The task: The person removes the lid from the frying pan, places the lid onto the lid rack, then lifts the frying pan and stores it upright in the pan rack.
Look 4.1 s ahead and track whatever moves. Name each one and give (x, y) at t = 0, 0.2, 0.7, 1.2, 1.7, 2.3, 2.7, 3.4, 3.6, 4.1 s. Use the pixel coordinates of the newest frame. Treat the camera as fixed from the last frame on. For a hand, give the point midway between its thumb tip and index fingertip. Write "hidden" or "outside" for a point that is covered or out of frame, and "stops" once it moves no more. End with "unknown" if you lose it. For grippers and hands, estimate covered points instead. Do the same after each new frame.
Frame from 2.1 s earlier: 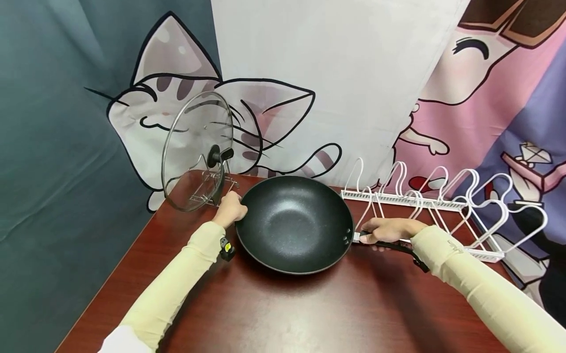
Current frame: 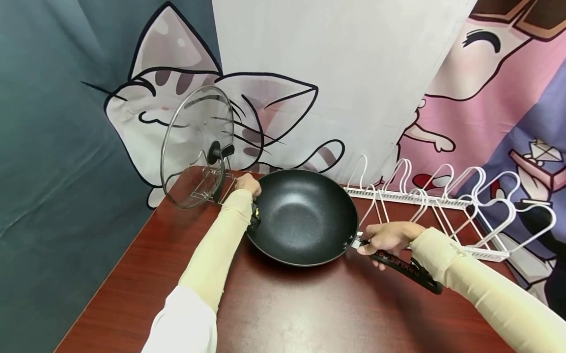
left hand: (251, 191) (253, 189) (258, 186) (262, 184) (271, 177) (279, 176) (284, 177) (292, 176) stops
right hand: (363, 254) (361, 258) (346, 259) (346, 272) (332, 282) (304, 291) (295, 290) (282, 280) stops

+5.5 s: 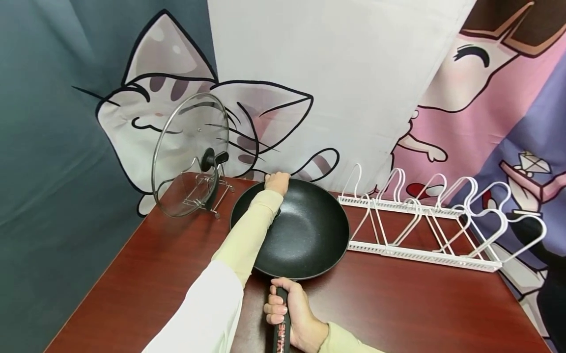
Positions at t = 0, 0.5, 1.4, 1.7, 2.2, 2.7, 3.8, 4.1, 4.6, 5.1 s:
black frying pan: (291, 229) (292, 230) (292, 227) (293, 225) (295, 215) (297, 209) (297, 204) stops
left hand: (287, 181) (287, 183) (273, 188) (257, 194) (241, 203) (242, 196) (270, 250) (289, 281) (302, 280) (297, 279)
right hand: (273, 290) (275, 291) (275, 285) (276, 280) (282, 268) (285, 259) (283, 250) stops

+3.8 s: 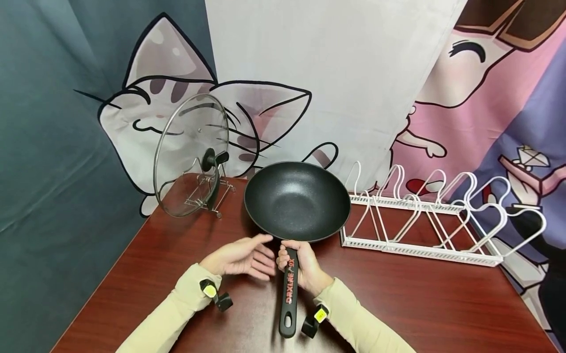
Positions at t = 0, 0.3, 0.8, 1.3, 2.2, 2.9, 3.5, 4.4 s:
left hand: (270, 248) (290, 278) (302, 276) stops

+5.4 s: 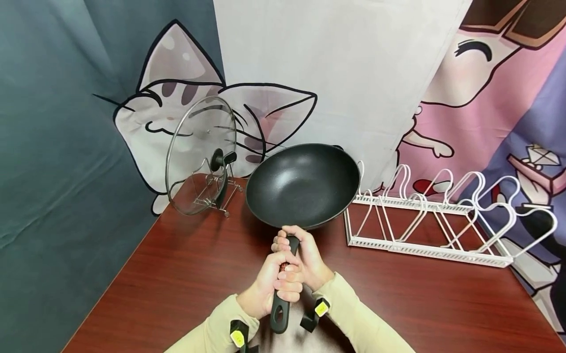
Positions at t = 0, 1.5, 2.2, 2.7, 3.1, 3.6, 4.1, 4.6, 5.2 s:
black frying pan: (302, 187) (304, 177) (307, 175) (310, 172) (310, 171) (313, 169) (314, 170) (317, 159) (325, 129)
left hand: (289, 269) (295, 280) (303, 284) (303, 283) (303, 283) (299, 281) (300, 280) (303, 274) (309, 259)
right hand: (285, 235) (283, 236) (289, 237) (290, 236) (291, 237) (290, 235) (291, 235) (293, 226) (299, 206)

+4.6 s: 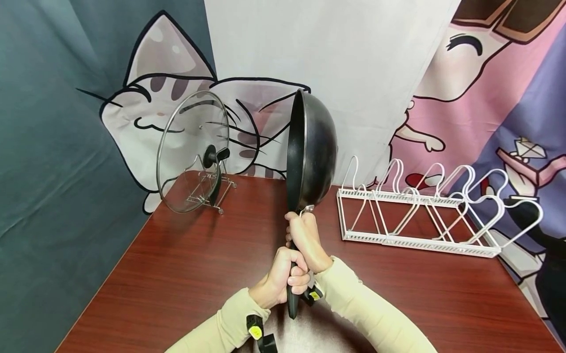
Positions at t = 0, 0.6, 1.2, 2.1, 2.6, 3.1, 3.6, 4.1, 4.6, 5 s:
black frying pan: (311, 155) (320, 124) (329, 92) (353, 92) (384, 95) (410, 95) (413, 107) (404, 127) (395, 146) (388, 158)
left hand: (299, 270) (305, 255) (313, 239) (339, 244) (367, 249) (392, 254) (398, 259) (396, 266) (391, 275) (388, 281)
right hand: (288, 222) (294, 202) (300, 183) (325, 185) (354, 189) (376, 190) (380, 196) (380, 208) (376, 220) (372, 227)

